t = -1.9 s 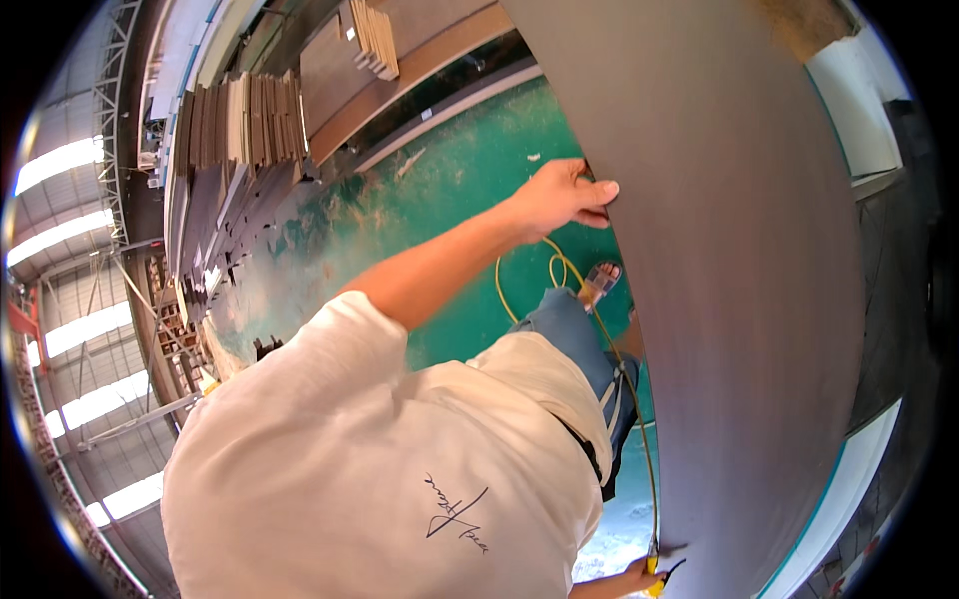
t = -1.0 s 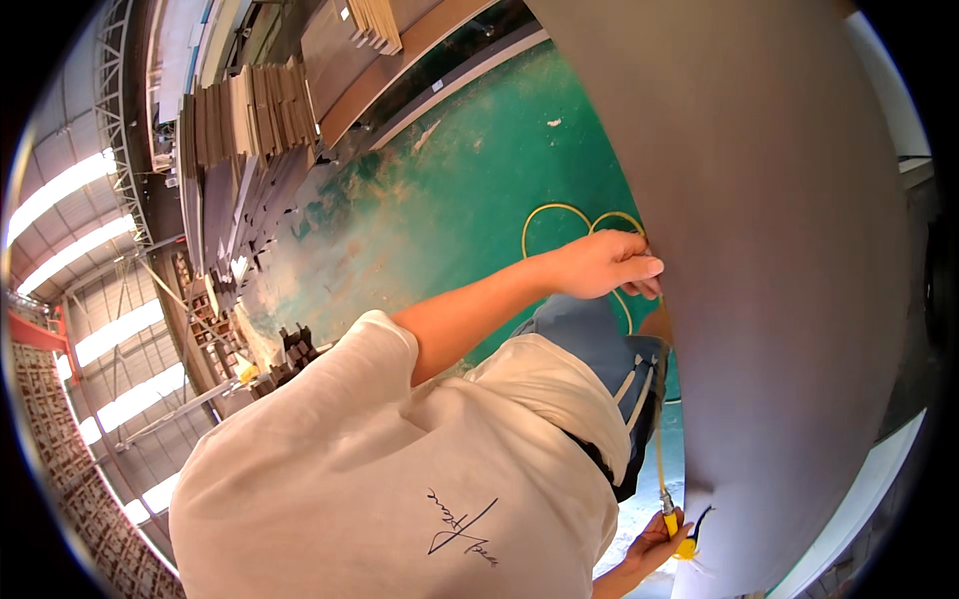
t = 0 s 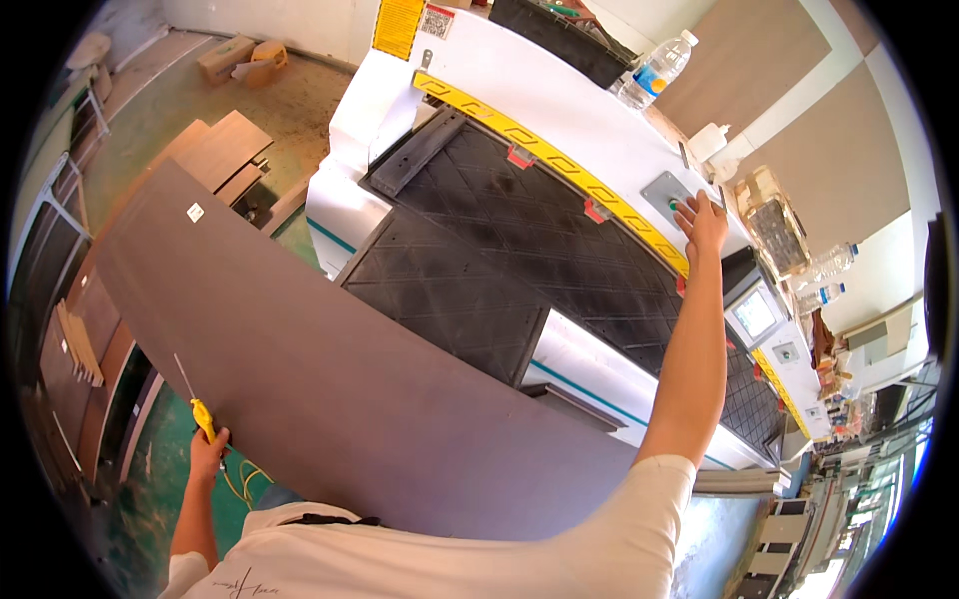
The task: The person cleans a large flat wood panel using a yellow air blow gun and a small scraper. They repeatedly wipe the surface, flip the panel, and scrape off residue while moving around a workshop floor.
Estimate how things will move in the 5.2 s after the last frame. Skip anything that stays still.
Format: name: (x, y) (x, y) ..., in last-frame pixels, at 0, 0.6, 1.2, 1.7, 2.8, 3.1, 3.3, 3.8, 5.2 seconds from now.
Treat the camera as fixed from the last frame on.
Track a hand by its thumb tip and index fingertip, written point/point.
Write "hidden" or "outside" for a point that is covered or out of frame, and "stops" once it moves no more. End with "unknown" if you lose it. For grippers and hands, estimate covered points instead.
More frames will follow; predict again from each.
large dark brown wood panel: (352, 404) (406, 393) (431, 402) (424, 403) (374, 369) (357, 360) (347, 357) (336, 345) (387, 368)
yellow air blow gun with hose: (202, 416) (212, 388) (197, 370) (185, 364) (110, 281) (100, 260) (95, 255) (100, 242) (78, 304)
small flat metal scraper: hidden (597, 356) (608, 518) (591, 518) (392, 471) (316, 435) (269, 407) (215, 373) (90, 256)
left hand: (221, 425)/(218, 427) (234, 403)/(230, 396) (221, 389)/(216, 397) (207, 379)/(205, 386) (126, 278)/(128, 294) (114, 259)/(116, 269) (112, 257)/(112, 263) (110, 252)/(115, 258) (79, 316)/(78, 315)
right hand: (697, 189)/(696, 197) (594, 370)/(592, 364) (602, 527)/(607, 523) (587, 527)/(591, 523) (405, 491)/(412, 487) (336, 461)/(343, 458) (291, 437)/(300, 435) (237, 403)/(247, 402) (101, 274)/(103, 271)

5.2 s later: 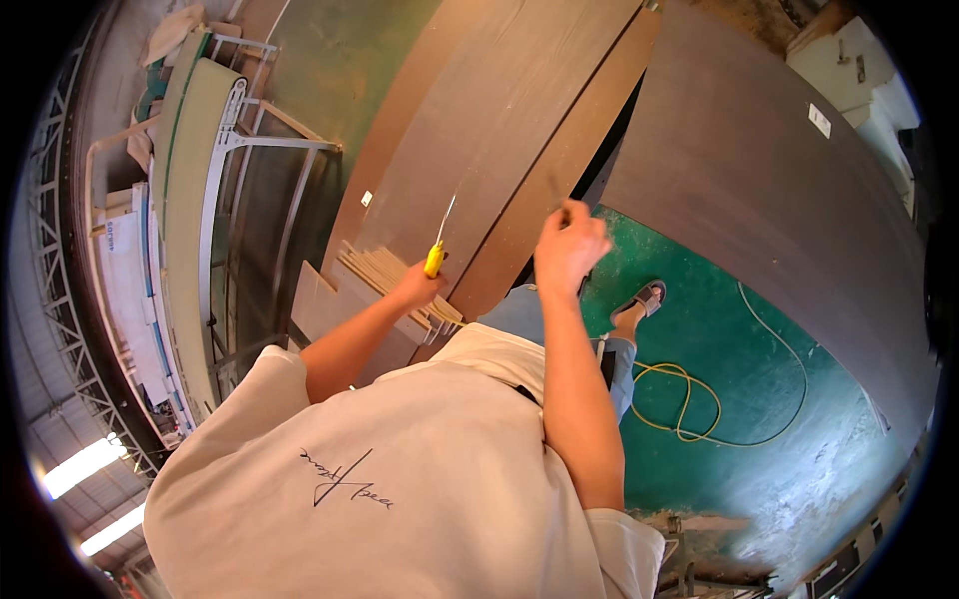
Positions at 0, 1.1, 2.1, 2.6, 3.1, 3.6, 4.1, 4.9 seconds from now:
large dark brown wood panel: (817, 240) (817, 240) (817, 240) (817, 240) (817, 240) (817, 240) (817, 240) (841, 271)
yellow air blow gun with hose: (435, 259) (718, 441) (913, 380) hidden hidden hidden (910, 380) (891, 431)
small flat metal scraper: (557, 195) (745, 466) (901, 444) hidden hidden hidden hidden hidden
left hand: (447, 278)/(439, 275) (708, 452)/(700, 424) (910, 401)/(895, 393) unknown
right hand: (563, 213)/(565, 206) (734, 454)/(734, 451) (889, 441)/(890, 437) unknown

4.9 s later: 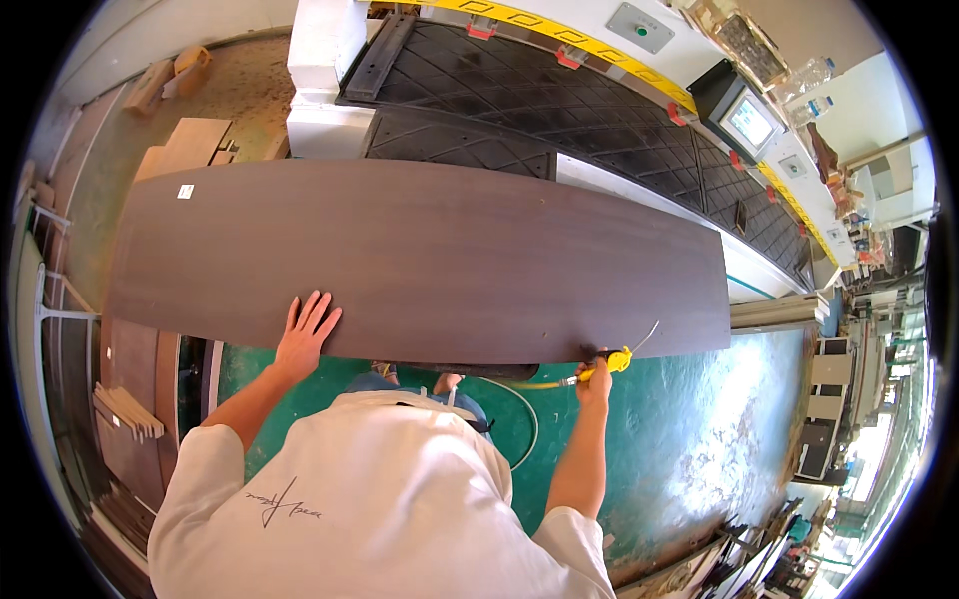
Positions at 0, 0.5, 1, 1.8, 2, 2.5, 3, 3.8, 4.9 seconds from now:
large dark brown wood panel: (442, 262) (392, 316) (442, 195) (403, 304) (398, 296) (424, 258) stops
yellow air blow gun with hose: (616, 361) (712, 412) (751, 224) (640, 215) (587, 242) (571, 296) (504, 355) (252, 268) (172, 163)
left hand: (312, 342)/(337, 310) (199, 337)/(246, 306) (291, 42)/(272, 50) (359, 144)/(338, 155) (380, 158)/(369, 146) (453, 180)/(444, 154) (426, 260)/(423, 230) (200, 258)/(190, 247) (159, 177)/(148, 174)
right hand: (597, 355)/(593, 357) (704, 395)/(693, 388) (728, 203)/(729, 201) (627, 219)/(621, 218) (589, 252)/(573, 255) (560, 309)/(550, 319) (505, 364)/(504, 363) (255, 292)/(256, 285) (171, 164)/(177, 163)

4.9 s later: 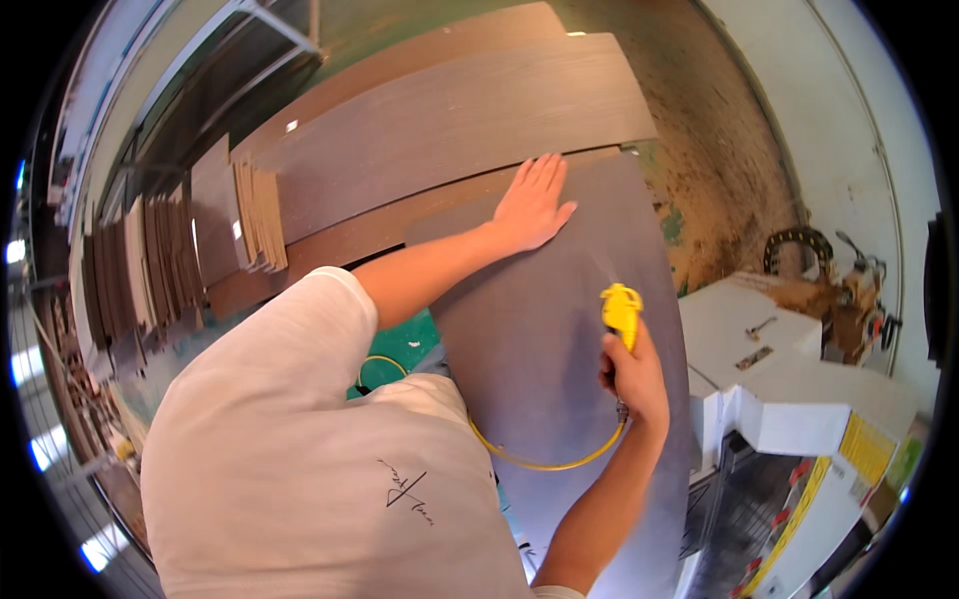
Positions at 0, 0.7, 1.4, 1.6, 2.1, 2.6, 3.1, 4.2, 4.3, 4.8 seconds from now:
yellow air blow gun with hose: (620, 311) (635, 477) (493, 568) (487, 576) outside (596, 593) outside outside outside outside
left hand: (572, 204)/(561, 161) (667, 263)/(680, 229) (542, 496)/(573, 495) (545, 526)/(576, 522) (585, 566)/(611, 561) (679, 507)/(696, 494) (667, 545)/(685, 534) outside outside outside
right hand: (621, 330)/(622, 321) (609, 481)/(619, 473) (475, 566)/(480, 562) (481, 581)/(485, 579) outside (586, 598)/(589, 591) outside outside outside outside

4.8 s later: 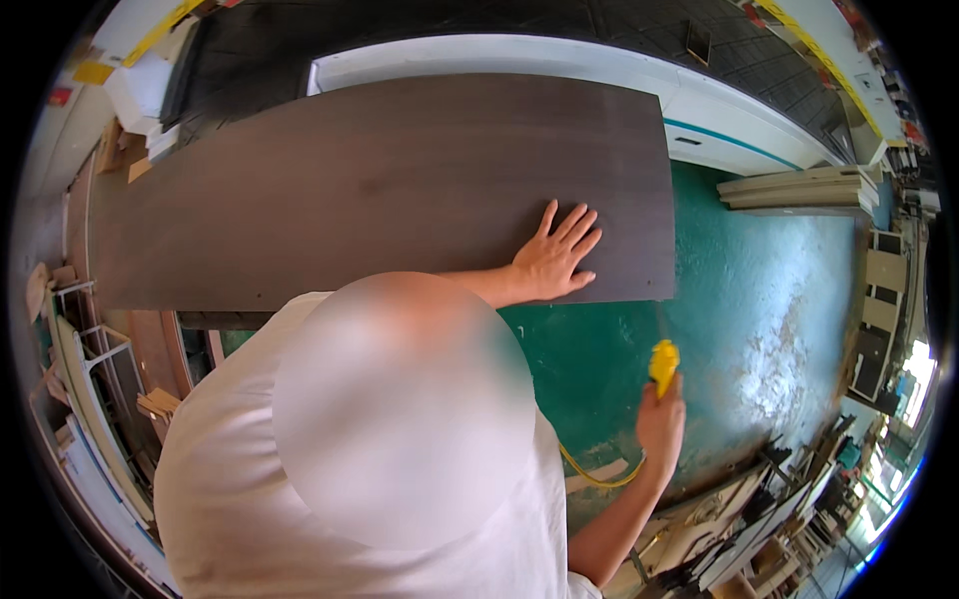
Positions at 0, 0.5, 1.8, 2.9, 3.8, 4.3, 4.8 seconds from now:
yellow air blow gun with hose: (662, 364) (696, 311) (628, 192) (625, 294) (269, 260) (193, 267) (214, 276)
left hand: (594, 280)/(604, 239) (579, 107)/(570, 80) (526, 115)/(511, 83) (507, 180)/(503, 150) (324, 318)/(333, 289) (202, 290)/(208, 288) (227, 281)/(227, 285)
right hand: (647, 387)/(660, 381) (687, 329)/(693, 324) (623, 212)/(623, 211) (618, 306)/(615, 305) (280, 264)/(283, 251) (352, 29)/(361, 22) unknown

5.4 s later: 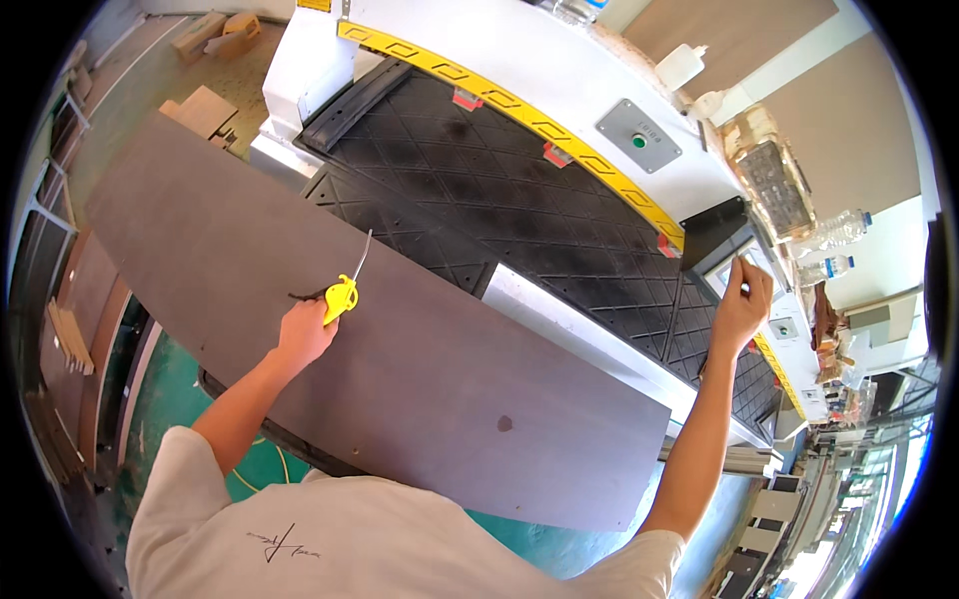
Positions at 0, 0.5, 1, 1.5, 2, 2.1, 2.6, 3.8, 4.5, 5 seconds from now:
yellow air blow gun with hose: (340, 298) (348, 271) (361, 276) (354, 277) (358, 276) (362, 276) (361, 278) (348, 314) stops
small flat metal scraper: (743, 252) (711, 140) (694, 215) (644, 293) (717, 142) (710, 138) (739, 192) (456, 449) (469, 459) (461, 450)
left hand: (338, 317)/(327, 311) (343, 290)/(335, 283) (351, 296)/(338, 283) (342, 298)/(330, 285) (349, 296)/(337, 282) (349, 297)/(338, 283) (354, 297)/(341, 286) (442, 463)/(442, 445) (455, 462)/(451, 454) (444, 455)/(444, 448)
right hand: (738, 257)/(741, 253) (715, 153)/(718, 140) (725, 210)/(727, 206) (650, 279)/(652, 273) (723, 158)/(726, 151) (709, 152)/(715, 141) (743, 208)/(745, 206) (454, 456)/(441, 446) (464, 461)/(456, 450) (456, 453)/(446, 442)

